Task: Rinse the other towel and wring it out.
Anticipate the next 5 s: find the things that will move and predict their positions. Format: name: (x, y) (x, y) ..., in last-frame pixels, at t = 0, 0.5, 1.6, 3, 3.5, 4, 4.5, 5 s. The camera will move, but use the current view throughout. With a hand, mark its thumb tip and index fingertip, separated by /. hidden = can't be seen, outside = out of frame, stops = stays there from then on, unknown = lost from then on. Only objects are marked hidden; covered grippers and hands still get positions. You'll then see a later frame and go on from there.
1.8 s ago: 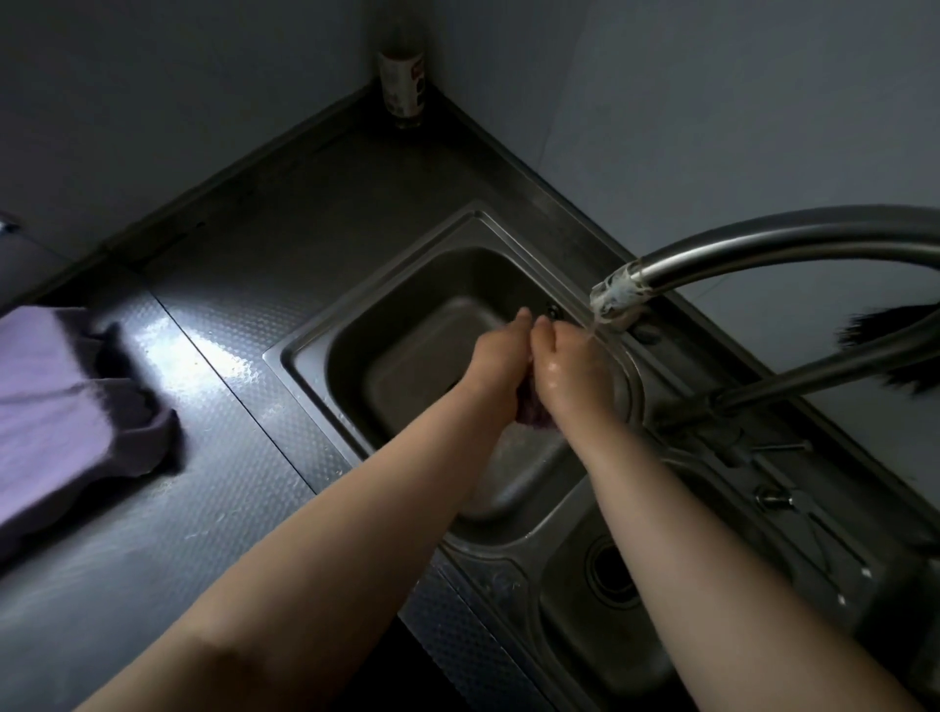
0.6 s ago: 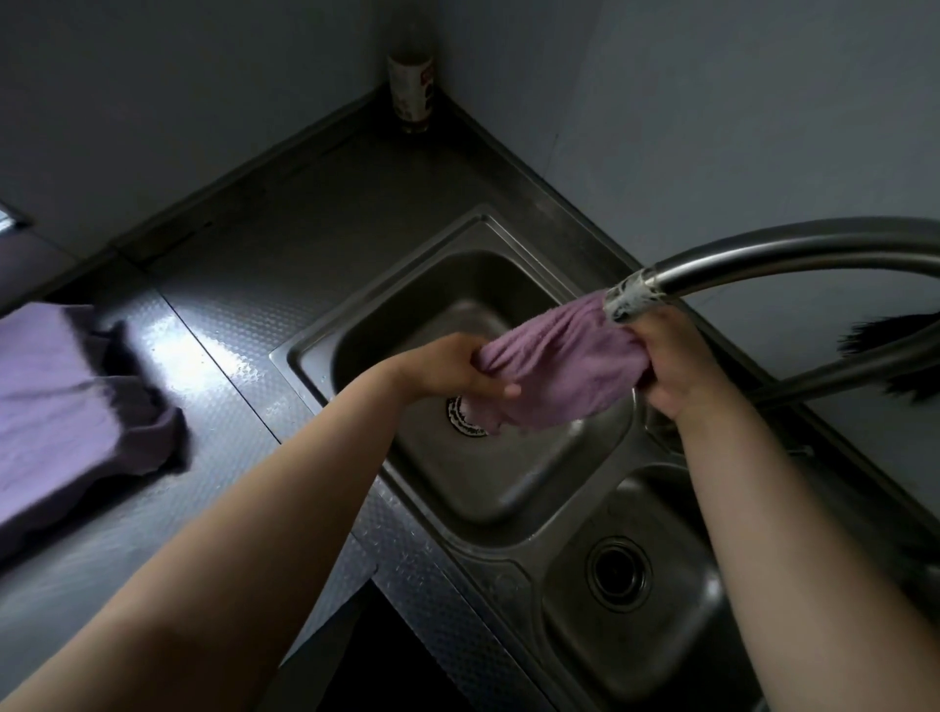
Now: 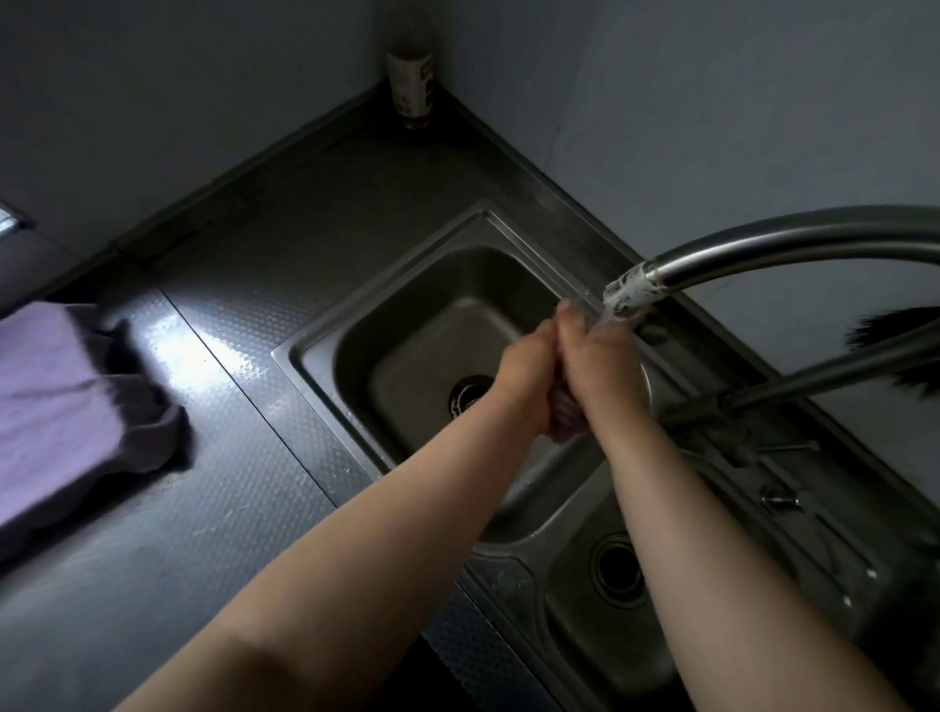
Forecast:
small pinkish-purple towel: (564, 407) (564, 380) (553, 369) (597, 370) (585, 420) (554, 408) (585, 369) (616, 372)
left hand: (560, 322)/(582, 348) (563, 321)/(584, 343) (511, 315)/(526, 302) (503, 316)/(525, 308) (581, 320)/(605, 349) (560, 335)/(581, 358) (497, 353)/(504, 338) (542, 396)/(546, 366)
right hand: (562, 307)/(551, 337) (588, 298)/(573, 325) (608, 332)/(585, 345) (638, 333)/(619, 330) (580, 310)/(570, 352) (567, 330)/(553, 364) (621, 309)/(576, 320) (663, 308)/(612, 303)

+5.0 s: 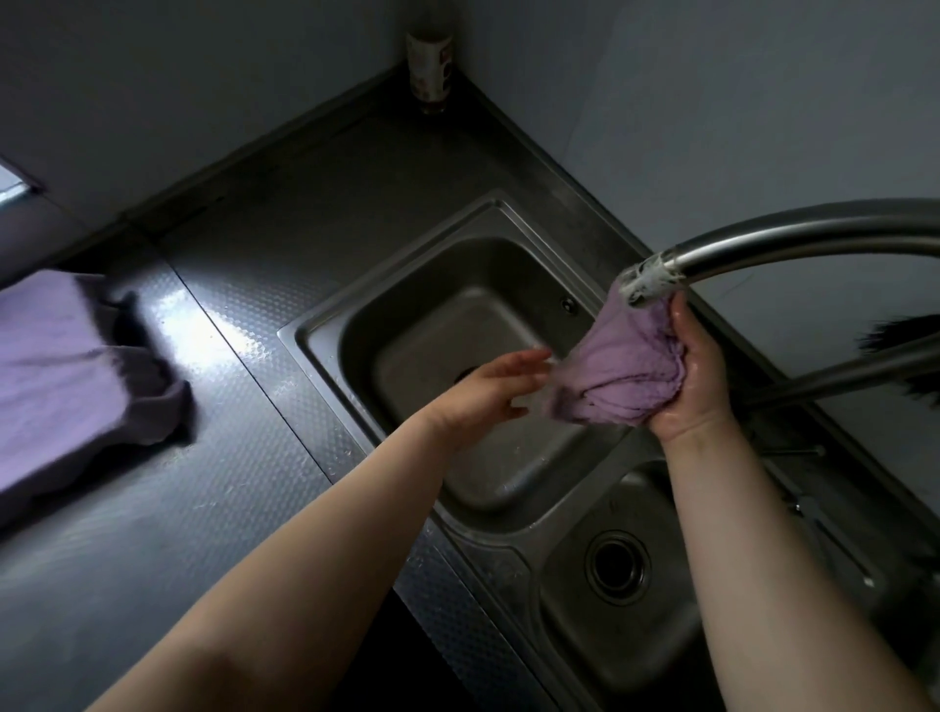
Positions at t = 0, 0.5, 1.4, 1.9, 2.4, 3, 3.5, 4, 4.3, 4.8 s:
small pinkish-purple towel: (623, 364) (574, 376) (555, 376) (518, 360) (550, 364) (548, 358) (555, 397) (543, 358) (528, 377) (556, 402)
left hand: (546, 386)/(552, 357) (512, 316)/(528, 338) (561, 302)/(562, 341) (422, 262)/(421, 262) (557, 325)/(540, 326) (492, 309)/(498, 317) (572, 338)/(588, 360) (501, 354)/(508, 341) (511, 320)/(537, 344) (557, 334)/(567, 350)
right hand: (673, 302)/(622, 293) (598, 327)/(588, 330) (579, 310)/(576, 347) (570, 404)/(567, 403) (557, 336)/(551, 347) (618, 324)/(585, 330) (566, 296)/(540, 317) (585, 302)/(571, 326) (547, 317)/(533, 344) (567, 310)/(556, 335)

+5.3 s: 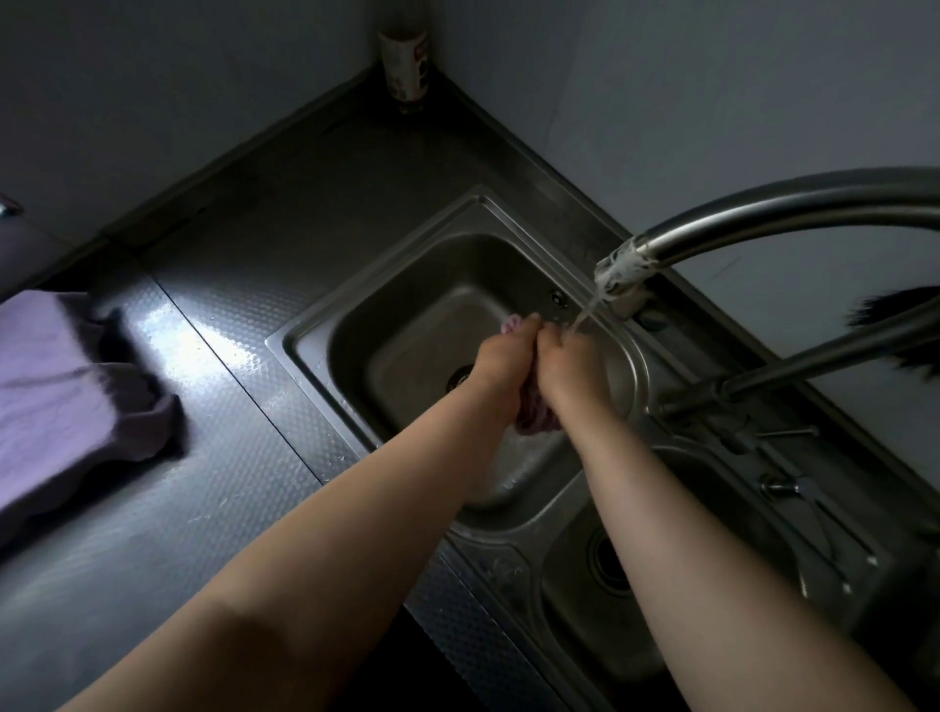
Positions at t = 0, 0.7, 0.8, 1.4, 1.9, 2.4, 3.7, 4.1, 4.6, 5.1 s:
small pinkish-purple towel: (533, 393) (537, 359) (531, 358) (562, 385) (539, 390) (537, 349) (512, 384) (544, 352) (554, 376) (554, 401)
left hand: (547, 316)/(550, 337) (481, 333)/(493, 336) (483, 346)/(498, 344) (571, 351)/(577, 351) (548, 324)/(567, 359) (476, 321)/(494, 330) (588, 332)/(564, 337) (581, 222)/(580, 301) (554, 419)/(552, 416) (496, 444)/(504, 453)
right hand: (550, 321)/(530, 347) (593, 345)/(579, 329) (577, 343)/(571, 307) (571, 282)/(565, 304) (549, 302)/(516, 323) (596, 305)/(572, 292) (569, 361)/(565, 319) (580, 318)/(571, 310) (659, 308)/(627, 292) (674, 336)/(665, 303)

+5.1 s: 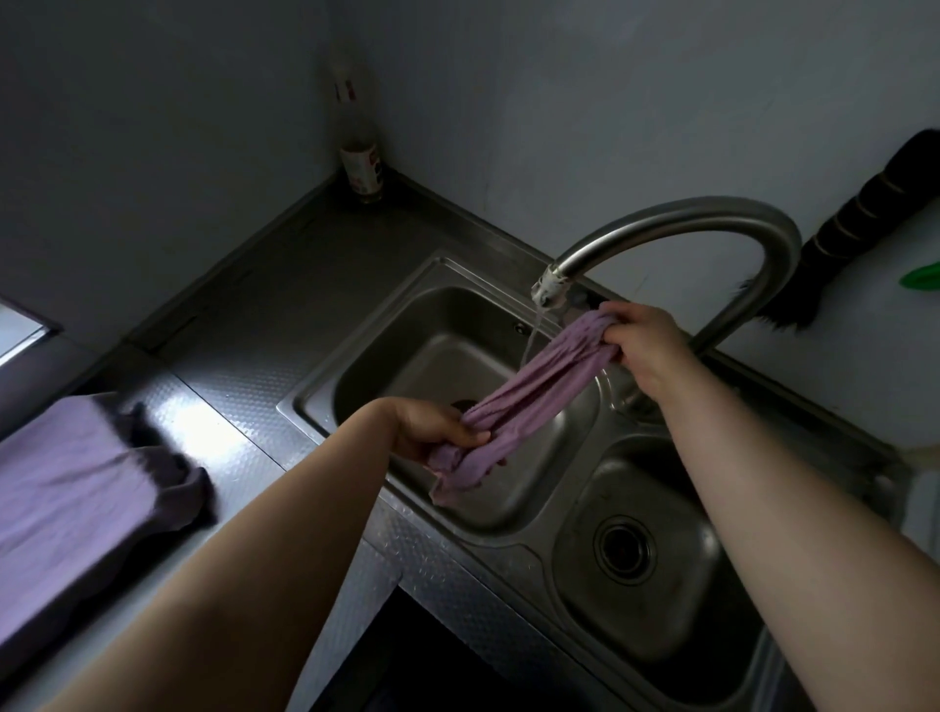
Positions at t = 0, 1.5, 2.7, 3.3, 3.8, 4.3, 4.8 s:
small pinkish-purple towel: (526, 401) (541, 364) (529, 419) (475, 403) (480, 399) (492, 395) (472, 422)
left hand: (487, 443)/(496, 454) (517, 338)/(535, 363) (478, 445)/(455, 459) (490, 441)/(506, 428) (467, 390)/(485, 343) (470, 394)/(466, 380) (497, 475)/(475, 479)
right hand: (604, 333)/(593, 310) (557, 320)/(546, 337) (598, 382)/(600, 398) (504, 446)/(496, 366) (475, 418)/(485, 419) (476, 427)/(483, 397) (489, 391)/(484, 374)

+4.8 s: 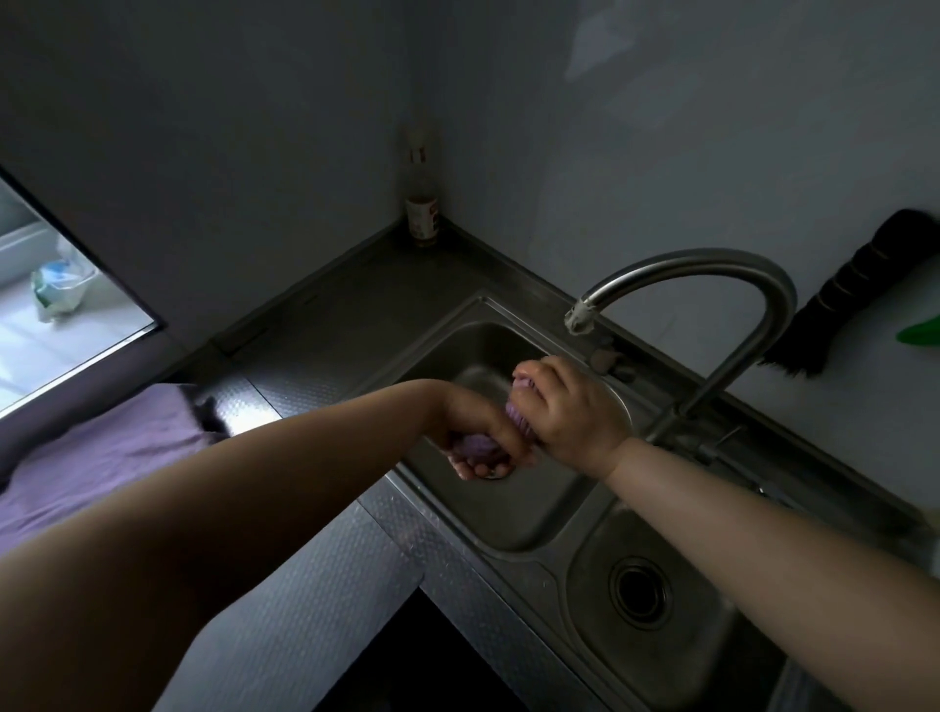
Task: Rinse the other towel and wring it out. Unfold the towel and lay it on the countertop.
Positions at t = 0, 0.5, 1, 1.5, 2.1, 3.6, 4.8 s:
small pinkish-purple towel: (507, 423) (527, 405) (521, 422) (527, 425) (532, 400) (490, 421) (446, 430)
left hand: (525, 470)/(506, 470) (516, 403)/(536, 356) (552, 372)/(557, 356) (558, 374)/(561, 360) (526, 395)/(524, 375) (466, 344)/(481, 342) (334, 336)/(380, 319)
right hand: (524, 399)/(520, 384) (501, 430)/(515, 423) (498, 416)/(521, 422) (500, 413)/(533, 428) (556, 406)/(570, 390) (536, 349)/(531, 355) (504, 453)/(523, 449)

